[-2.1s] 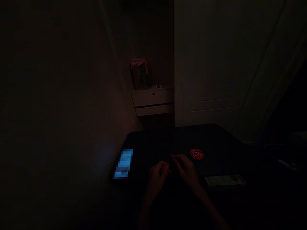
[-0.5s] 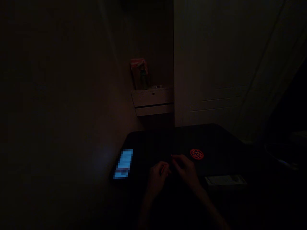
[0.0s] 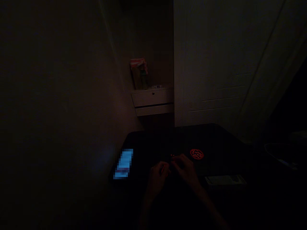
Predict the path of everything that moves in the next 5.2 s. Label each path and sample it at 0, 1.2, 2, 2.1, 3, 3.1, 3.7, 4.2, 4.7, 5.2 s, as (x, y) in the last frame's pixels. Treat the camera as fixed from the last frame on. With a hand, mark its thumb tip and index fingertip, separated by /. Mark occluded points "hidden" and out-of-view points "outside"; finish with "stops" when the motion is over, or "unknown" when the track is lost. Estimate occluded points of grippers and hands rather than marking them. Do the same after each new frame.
left hand: (168, 165)/(170, 168) (168, 164)/(170, 167) (168, 164)/(170, 168) (168, 164)/(170, 168) (168, 164)/(170, 167) (168, 164)/(170, 168) (168, 165)/(170, 168) (168, 165)/(170, 167) (168, 164)/(170, 168) (166, 163)/(168, 161)
right hand: (173, 161)/(172, 160) (174, 159)/(172, 158) (176, 157)/(174, 156) (177, 156)/(175, 155) (176, 160)/(174, 162) (176, 160)/(174, 161) (177, 161)/(175, 161) (177, 161)/(175, 161) (178, 158)/(175, 159) (173, 162)/(169, 160)

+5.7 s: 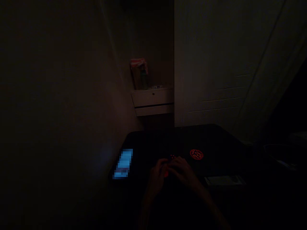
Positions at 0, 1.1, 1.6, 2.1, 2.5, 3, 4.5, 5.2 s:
left hand: (166, 164)/(168, 161) (169, 166)/(171, 169) stops
right hand: (168, 168)/(166, 167) (171, 166)/(170, 168) (171, 166)/(171, 169) (172, 166)/(171, 167) (173, 163)/(171, 163) (172, 164)/(170, 160) (181, 157)/(179, 164) (177, 158)/(174, 160)

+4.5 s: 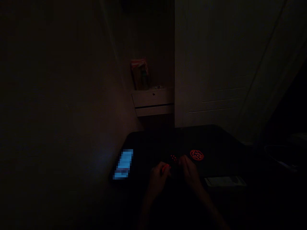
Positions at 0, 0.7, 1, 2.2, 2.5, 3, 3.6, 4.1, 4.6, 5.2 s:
left hand: (169, 165)/(170, 171) (169, 165)/(170, 170) (168, 166)/(170, 171) (168, 166)/(170, 167) (168, 166)/(171, 168) (168, 166)/(170, 169) (167, 165)/(169, 170) (166, 164)/(168, 167) (165, 164)/(168, 165) (165, 166)/(169, 163)
right hand: (181, 158)/(179, 165) (178, 158)/(174, 160) (177, 159)/(175, 164) (173, 164)/(170, 165) (173, 165)/(169, 165) (172, 166)/(169, 167) (171, 167)/(168, 168) (178, 160)/(176, 161) (178, 161)/(177, 160) (177, 159)/(175, 158)

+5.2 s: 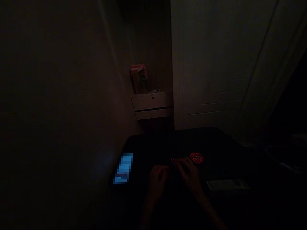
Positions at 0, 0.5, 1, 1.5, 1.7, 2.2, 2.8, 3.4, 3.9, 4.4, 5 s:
small red object: (162, 172) (163, 171) (164, 171) hidden hidden hidden hidden (166, 178) stops
left hand: (165, 170)/(169, 167) (167, 170)/(168, 165) (169, 173)/(167, 166) (168, 169)/(168, 171) (167, 169)/(167, 170) (165, 167)/(166, 168) (165, 168)/(168, 172) (166, 171)/(169, 178) stops

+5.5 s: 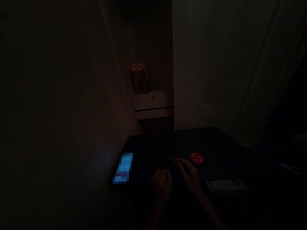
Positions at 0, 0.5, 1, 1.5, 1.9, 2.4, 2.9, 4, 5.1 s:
left hand: (166, 170)/(169, 178) (166, 171)/(169, 178) (167, 171)/(170, 177) (167, 170)/(170, 178) (167, 171)/(169, 178) (167, 171)/(169, 178) (167, 171)/(168, 167) (165, 170)/(168, 176) (167, 169)/(168, 176)
right hand: (178, 163)/(175, 160) (180, 162)/(178, 162) (177, 165)/(176, 165) (177, 165)/(176, 168) (179, 167)/(176, 168) (178, 166)/(176, 168) (176, 168)/(173, 166) (172, 176)/(170, 173) (173, 175)/(171, 177)

